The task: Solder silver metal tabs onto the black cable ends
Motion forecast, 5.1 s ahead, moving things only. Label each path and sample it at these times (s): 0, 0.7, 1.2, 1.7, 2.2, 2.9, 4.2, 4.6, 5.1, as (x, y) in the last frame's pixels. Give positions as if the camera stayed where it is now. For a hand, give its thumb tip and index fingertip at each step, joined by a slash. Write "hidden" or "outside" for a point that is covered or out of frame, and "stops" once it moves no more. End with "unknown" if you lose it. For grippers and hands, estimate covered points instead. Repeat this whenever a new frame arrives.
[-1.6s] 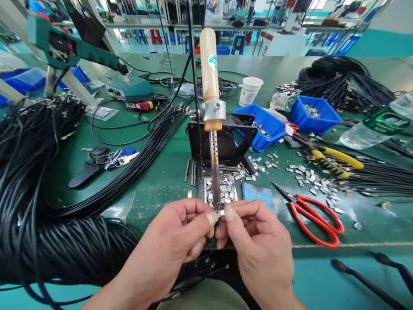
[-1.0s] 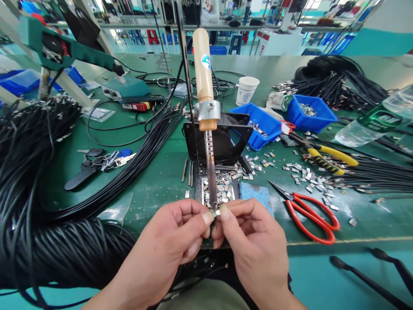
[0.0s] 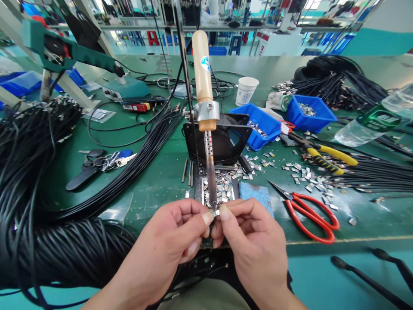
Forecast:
right hand: (221, 208)/(224, 219) (221, 209)/(224, 220) (221, 209)/(223, 220) (224, 220)/(224, 229) (221, 225)/(221, 235) (221, 221)/(219, 229) (218, 205)/(223, 218) stops

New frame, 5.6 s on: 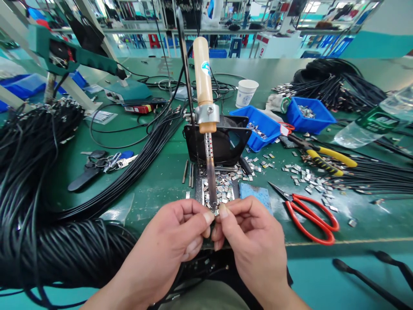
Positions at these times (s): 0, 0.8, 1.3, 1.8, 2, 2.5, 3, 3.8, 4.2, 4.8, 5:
black cable with silver connector: (216, 213) (215, 213) (216, 216) (221, 235) (224, 237) (217, 246) (215, 259) (200, 241) (219, 247) (218, 237) (216, 234)
blue sponge: (256, 196) (256, 196) (256, 196) (256, 196) (254, 202) (254, 202) (241, 249) (213, 233) (257, 202) stops
thin solder wire: hidden hidden hidden hidden hidden hidden (284, 270) (237, 246) (282, 250) hidden hidden
left hand: (219, 209)/(210, 225) (219, 210)/(208, 232) (218, 214)/(210, 233) (222, 236)/(213, 251) (220, 238)/(213, 254) (215, 245)/(212, 255) (214, 259)/(208, 278) (200, 244)/(197, 268) (216, 250)/(216, 261) (219, 240)/(217, 247) (218, 235)/(218, 243)
right hand: (220, 208)/(224, 220) (218, 207)/(223, 219) (219, 213)/(223, 223) (261, 205)/(273, 208) (261, 202)/(271, 208) (262, 198)/(271, 210) (253, 235)/(258, 248) (226, 223)/(234, 242) (257, 217)/(255, 220) (221, 234)/(222, 256) (220, 231)/(220, 252)

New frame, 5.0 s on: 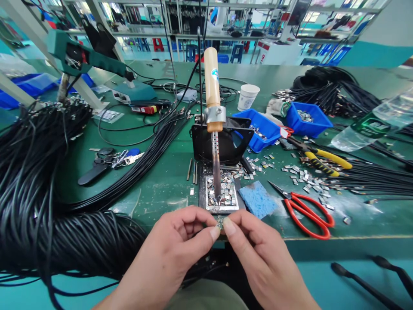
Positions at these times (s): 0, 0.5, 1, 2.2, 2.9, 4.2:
black cable with silver connector: (221, 225) (221, 221) (221, 211) (221, 205) (220, 206) (222, 212)
left hand: (223, 225)/(222, 233) (222, 218)/(217, 230) (224, 208)/(215, 221) (221, 203)/(212, 215) (222, 205)/(213, 216) (224, 210)/(217, 221)
right hand: (225, 221)/(224, 242) (225, 216)/(225, 238) (224, 206)/(227, 229) (225, 200)/(225, 222) (224, 201)/(225, 224) (225, 206)/(226, 229)

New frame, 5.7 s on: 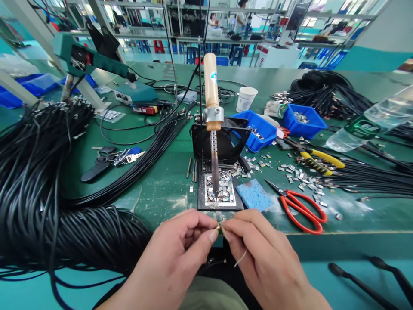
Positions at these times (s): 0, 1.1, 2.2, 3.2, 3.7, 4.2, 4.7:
black cable with silver connector: (219, 226) (218, 225) (220, 229) (212, 237) (210, 245) (221, 236) (222, 238)
blue sponge: (255, 195) (255, 195) (255, 195) (220, 219) (219, 224) (253, 205) (253, 205)
thin solder wire: (241, 258) (239, 254) (241, 241) (236, 225) (234, 232) (289, 231) hidden
left hand: (222, 230)/(223, 238) (210, 230)/(218, 238) (210, 232)/(216, 243) (210, 238)/(206, 214) (206, 247)/(203, 223) (218, 239)/(218, 244) (219, 237)/(220, 251)
right hand: (229, 229)/(220, 230) (229, 230)/(219, 231) (233, 225)/(233, 239) (226, 213)/(227, 212) (222, 215)/(227, 227) (264, 207)/(264, 216) (226, 229)/(226, 249)

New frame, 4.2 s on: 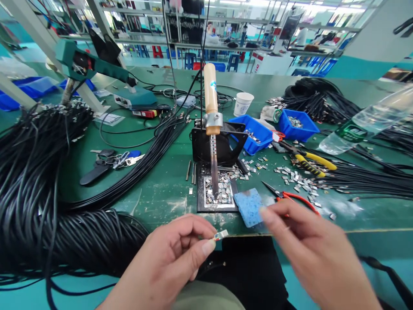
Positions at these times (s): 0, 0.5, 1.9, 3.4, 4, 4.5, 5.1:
black cable with silver connector: (220, 236) (221, 238) (220, 238) (219, 235) (219, 231) (219, 223) (218, 210)
left hand: (218, 239)/(217, 245) (219, 237)/(220, 251) (222, 236)/(221, 252) (223, 231)/(218, 248) (218, 228)/(214, 247) (216, 221)/(215, 237) (214, 208)/(213, 223)
right hand: (261, 207)/(261, 216) (225, 230)/(225, 249) (223, 231)/(224, 251) (222, 228)/(223, 246) (266, 274)/(261, 290) unknown

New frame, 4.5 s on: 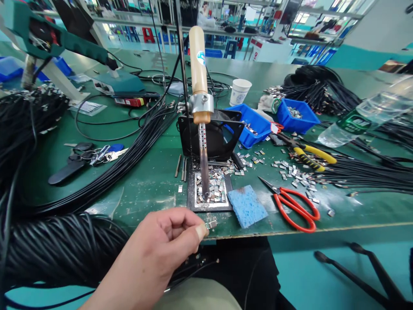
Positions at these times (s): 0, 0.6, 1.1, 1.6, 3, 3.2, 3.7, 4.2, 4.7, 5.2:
black cable with silver connector: (210, 226) (209, 210) (208, 207) (208, 205) (209, 202) stops
left hand: (206, 223)/(205, 242) (205, 209)/(203, 226) (206, 206)/(204, 223) (208, 204)/(202, 220) (213, 200)/(202, 215) stops

